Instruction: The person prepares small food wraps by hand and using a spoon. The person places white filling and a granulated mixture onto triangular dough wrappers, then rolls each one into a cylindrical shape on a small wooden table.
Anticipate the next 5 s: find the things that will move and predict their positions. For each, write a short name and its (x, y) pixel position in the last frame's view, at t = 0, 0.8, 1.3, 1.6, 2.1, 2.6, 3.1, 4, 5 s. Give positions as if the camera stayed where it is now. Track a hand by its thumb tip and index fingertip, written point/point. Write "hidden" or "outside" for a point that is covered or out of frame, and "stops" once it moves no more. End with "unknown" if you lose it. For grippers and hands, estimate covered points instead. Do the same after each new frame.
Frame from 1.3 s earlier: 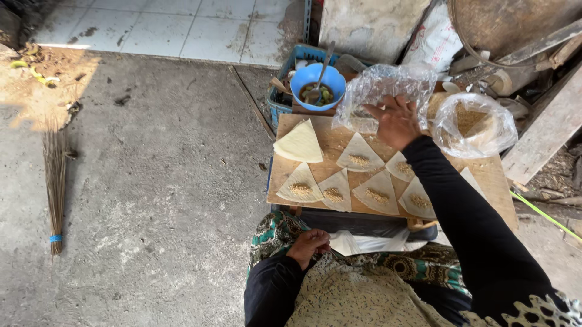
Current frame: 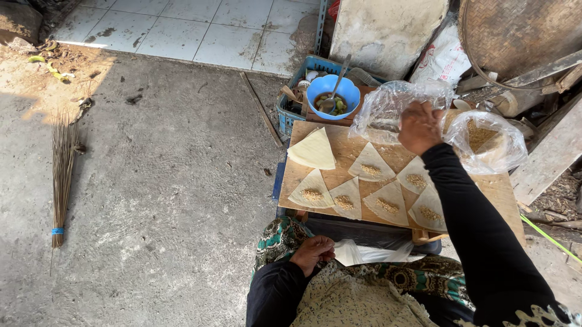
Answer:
left hand: (330, 241)/(332, 245) (329, 242)/(329, 247) (328, 244)/(329, 247) (331, 255)/(326, 257) (337, 219)/(337, 223) (348, 169)/(340, 167) (356, 161)/(353, 160) (358, 168)/(362, 164) (355, 168)/(356, 162)
right hand: (408, 132)/(404, 129) (380, 157)/(375, 148) (384, 160)/(369, 145) (382, 159)/(373, 149) (393, 165)/(388, 164) (384, 171)/(389, 171) (379, 163)/(379, 160) (379, 179)/(373, 170) (380, 170)/(372, 164)

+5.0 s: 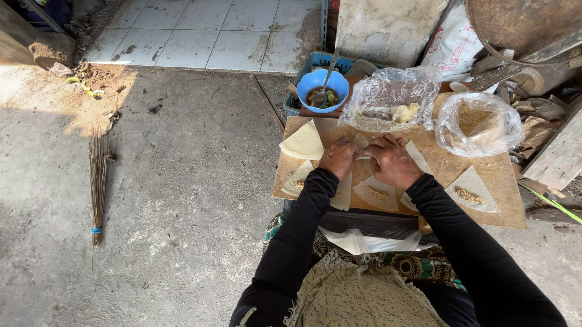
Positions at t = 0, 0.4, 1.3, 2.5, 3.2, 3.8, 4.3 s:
triangular dough wrapper with granulated filling: (361, 151) (363, 151) (362, 150) (356, 134) (353, 224) (371, 253) hidden
left hand: (353, 160)/(354, 154) (352, 158)/(352, 153) (351, 151)/(354, 147) (344, 154)/(344, 132) (340, 226)/(340, 216) (356, 283)/(347, 271) (353, 293)/(329, 296)
right hand: (377, 160)/(368, 155) (371, 157)/(369, 154) (376, 156)/(367, 152) (363, 146)/(363, 135) (360, 221)/(347, 229) (374, 256)/(371, 245) (374, 254)/(368, 248)

